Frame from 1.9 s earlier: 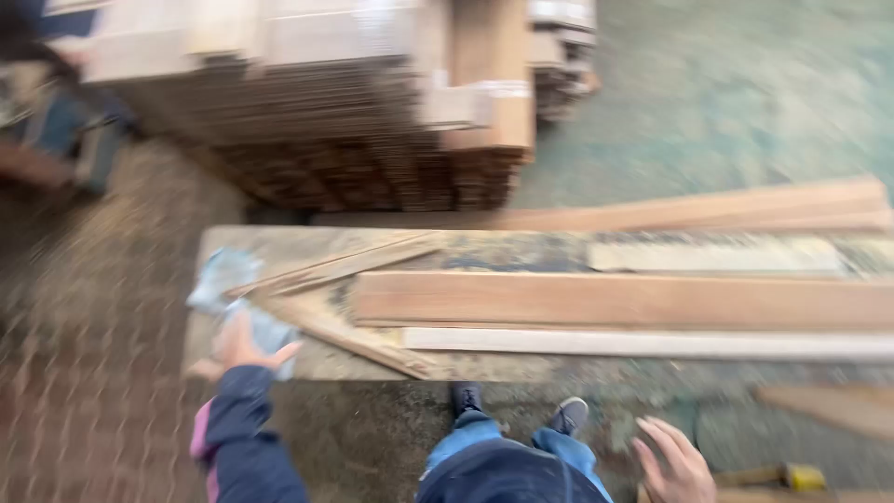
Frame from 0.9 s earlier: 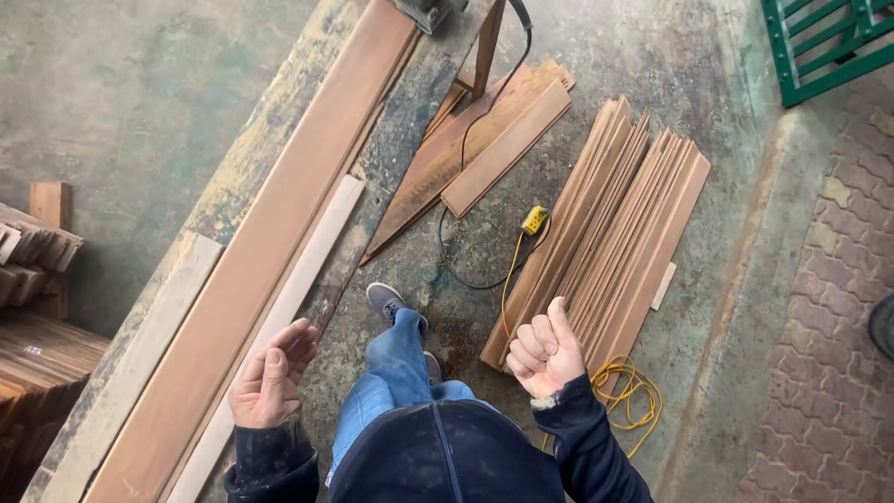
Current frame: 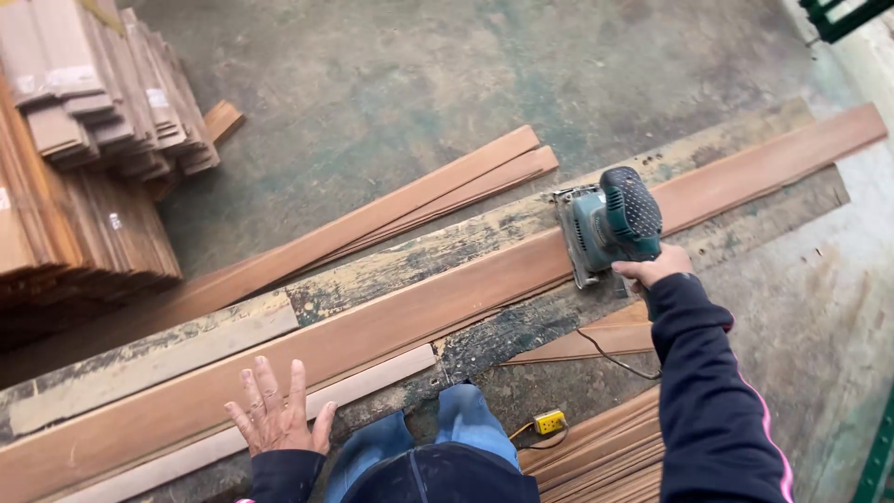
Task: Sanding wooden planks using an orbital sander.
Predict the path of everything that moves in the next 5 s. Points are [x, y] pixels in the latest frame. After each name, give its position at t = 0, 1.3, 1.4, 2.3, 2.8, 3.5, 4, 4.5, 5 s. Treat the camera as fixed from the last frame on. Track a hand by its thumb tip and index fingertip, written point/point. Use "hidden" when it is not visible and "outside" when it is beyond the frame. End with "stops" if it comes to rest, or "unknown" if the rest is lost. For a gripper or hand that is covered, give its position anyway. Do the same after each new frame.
teal orbital sander: [615, 226] [477, 317] [462, 320] [375, 359] [290, 393] [296, 389] [449, 315] [543, 280] [464, 325]
left hand: [333, 404]/[296, 362] [407, 416]/[372, 381] [405, 418]/[369, 383] [371, 322]/[357, 336] [270, 358]/[266, 377] [276, 354]/[272, 369] [452, 280]/[439, 291] [564, 265]/[539, 269] [472, 309]/[451, 321]
right hand: [615, 265]/[630, 267] [536, 327]/[529, 301] [523, 330]/[517, 305] [424, 363]/[417, 338] [347, 387]/[348, 362] [351, 384]/[349, 359] [503, 327]/[505, 301] [599, 293]/[604, 273] [520, 329]/[512, 300]

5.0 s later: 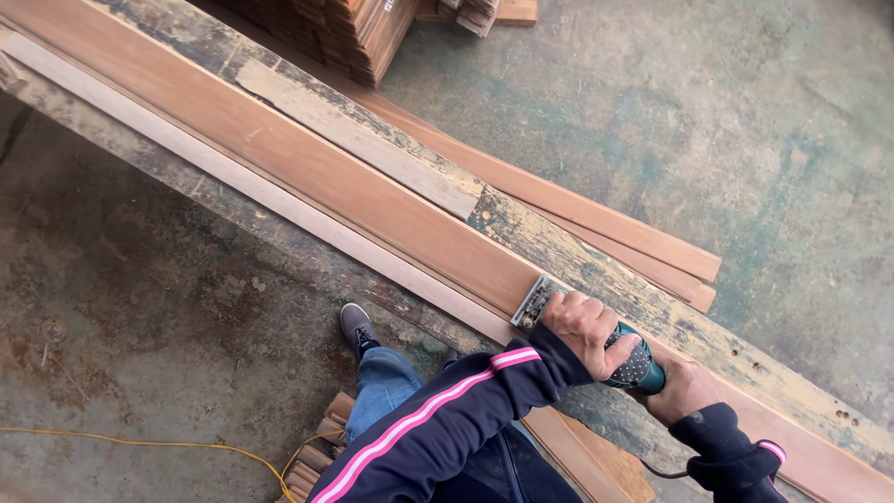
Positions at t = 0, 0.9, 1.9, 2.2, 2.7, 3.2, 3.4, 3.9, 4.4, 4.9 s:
teal orbital sander: [608, 345] [430, 246] [202, 135] [219, 129] [419, 212] [545, 286] [528, 282] [389, 209] [222, 137] [123, 80]
left hand: [633, 341]/[601, 332] [428, 218]/[407, 215] [192, 100]/[200, 100] [210, 97]/[217, 103] [419, 177]/[406, 175] [564, 268]/[540, 262] [543, 264]/[521, 257] [375, 175]/[359, 176] [201, 92]/[197, 105] [97, 17]/[106, 30]
right hand: [622, 388]/[634, 360] [454, 287]/[467, 266] [251, 183]/[265, 171] [261, 178]/[273, 173] [442, 255]/[454, 241] [566, 340]/[590, 322] [546, 337]/[573, 317] [417, 257]/[442, 241] [250, 174]/[272, 158] [141, 113]/[167, 98]

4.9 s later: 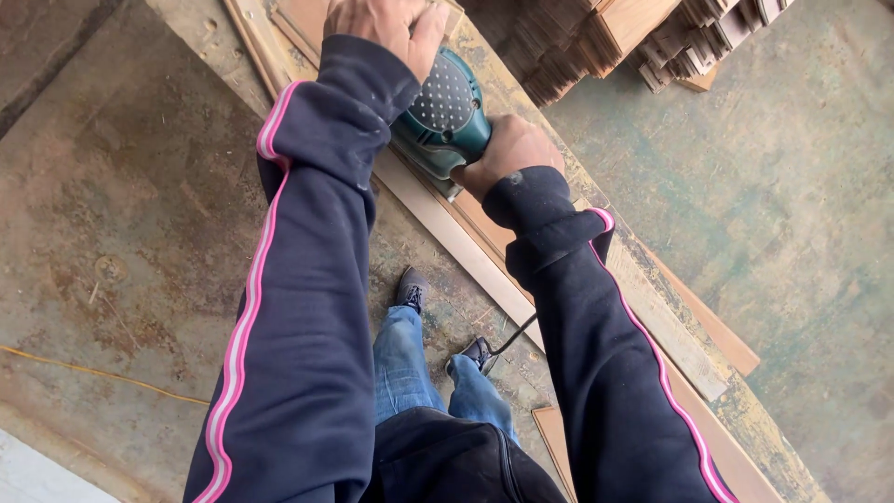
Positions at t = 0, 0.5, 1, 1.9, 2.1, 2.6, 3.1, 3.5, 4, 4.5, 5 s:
teal orbital sander: [436, 112] [571, 238] [767, 419] [737, 372] [692, 325] [776, 414] [818, 461] [808, 432] outside [814, 482] [845, 500]
left hand: [439, 12]/[425, 22] [598, 164]/[560, 180] [828, 410]/[780, 398] [788, 364]/[752, 345] [735, 293]/[698, 286] [842, 416]/[802, 394] [893, 497]/[849, 468] [865, 438]/[828, 419] outside [865, 493]/[824, 462] outside
right hand: [457, 174]/[480, 152] [581, 293]/[594, 265] [758, 456]/[784, 448] [730, 403]/[750, 384] [698, 362]/[714, 336] [762, 442]/[780, 424] [813, 495]/[835, 489] [800, 454]/[815, 435] outside outside/[820, 483] outside/[845, 496]

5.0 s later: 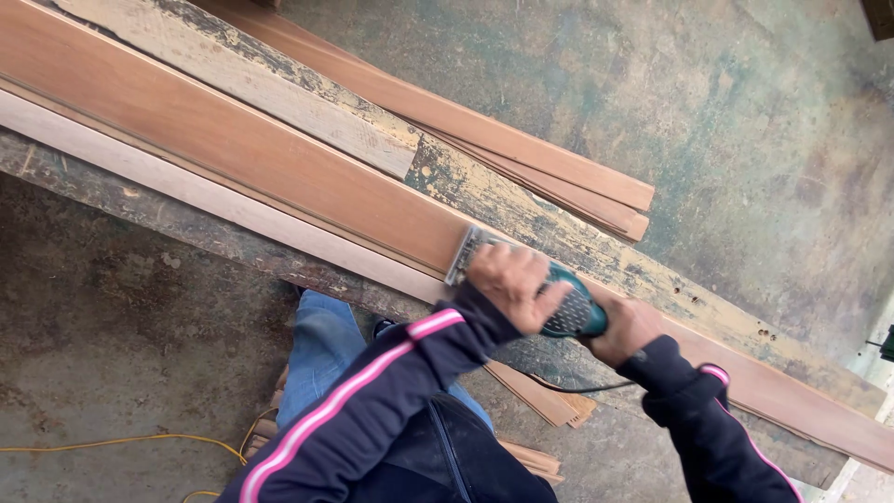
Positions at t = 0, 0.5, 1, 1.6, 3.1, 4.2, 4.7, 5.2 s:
teal orbital sander: [545, 292] [583, 296] [275, 157] [26, 16] [399, 184] [458, 210] [614, 307] [486, 262]
left hand: [570, 284]/[530, 281] [605, 301]/[579, 285] [233, 74]/[235, 108] outside [394, 129]/[380, 137] [464, 157]/[440, 166] [656, 307]/[622, 286] [486, 244]/[467, 233]
right hand: [574, 331]/[576, 298] [618, 337]/[634, 322] [319, 198]/[335, 167] [79, 72]/[109, 48] [424, 234]/[454, 211] [491, 264]/[518, 248] [639, 361]/[660, 343] [517, 309]/[540, 291]

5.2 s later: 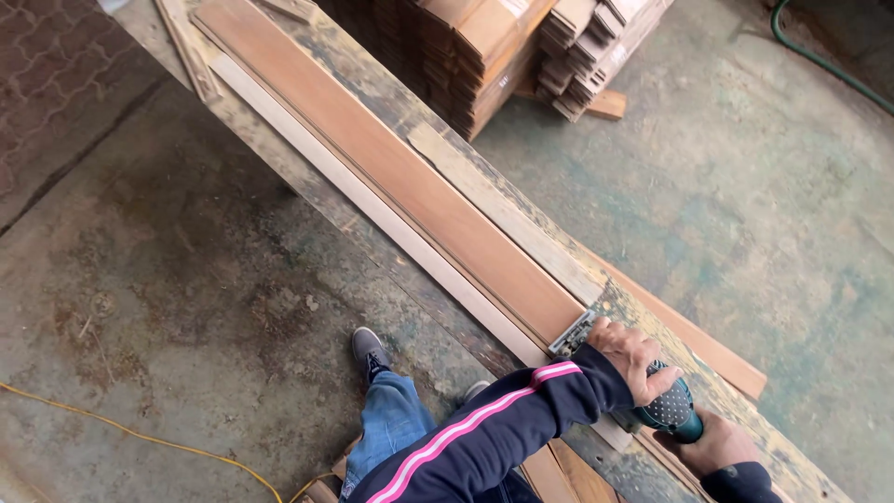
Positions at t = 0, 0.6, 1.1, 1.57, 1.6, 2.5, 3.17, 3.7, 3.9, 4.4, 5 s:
teal orbital sander: [645, 387] [488, 274] [389, 186] [294, 95] [285, 86] [354, 129] [520, 279] [367, 164] [303, 111] [238, 52] [427, 192]
left hand: [674, 378]/[648, 362] [494, 232]/[484, 225] [388, 143]/[382, 143] [290, 42]/[290, 63] [282, 32]/[283, 56] [357, 63]/[349, 88] [521, 226]/[506, 232] [362, 109]/[354, 124] [299, 54]/[289, 80] outside/[234, 16] [431, 128]/[418, 148]
right hand: [660, 437]/[680, 424] [502, 314]/[528, 302] [403, 221]/[428, 211] [299, 119]/[321, 108] [290, 110]/[311, 99] [360, 163]/[386, 158] [537, 338]/[572, 334] [377, 208]/[405, 194] [313, 146]/[338, 134] [255, 84]/[277, 74] [436, 232]/[460, 221]

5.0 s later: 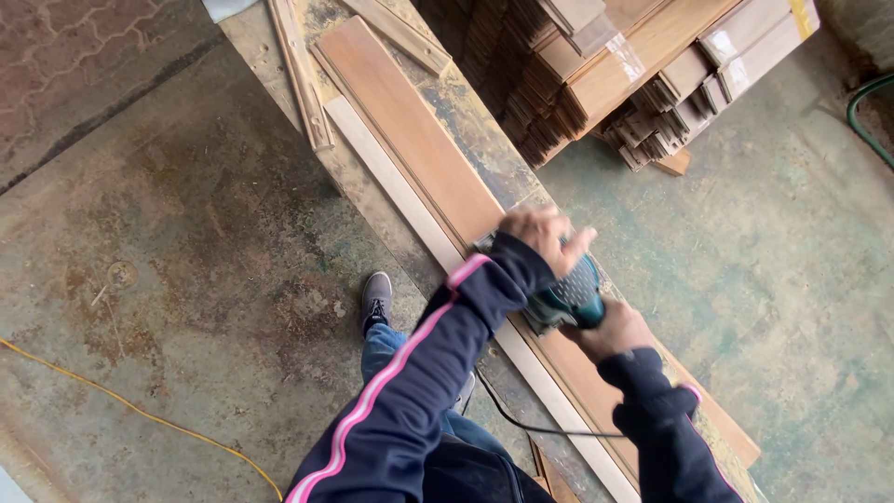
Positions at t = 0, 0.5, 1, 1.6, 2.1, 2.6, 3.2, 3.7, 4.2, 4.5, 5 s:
teal orbital sander: [560, 285] [644, 407] [527, 268] [380, 74] [439, 151] [620, 368] [695, 437] [585, 294] [706, 459] [714, 449] [648, 336]
left hand: [591, 231]/[560, 237] [689, 404]/[660, 391] [542, 220]/[520, 225] outside/[369, 13] [447, 82]/[427, 102] [653, 329]/[625, 326] [760, 456]/[727, 437] [621, 255]/[594, 252] [775, 475]/[727, 453] [783, 471]/[745, 451] [685, 318]/[657, 313]
right hand: [562, 328]/[582, 314] [650, 451]/[669, 430] [535, 313]/[552, 290] [392, 116]/[417, 104] [452, 197]/[470, 185] [623, 409]/[638, 393] [696, 493]/[723, 487] [593, 335]/[610, 314] outside [724, 502]/[751, 500] [657, 376]/[669, 360]

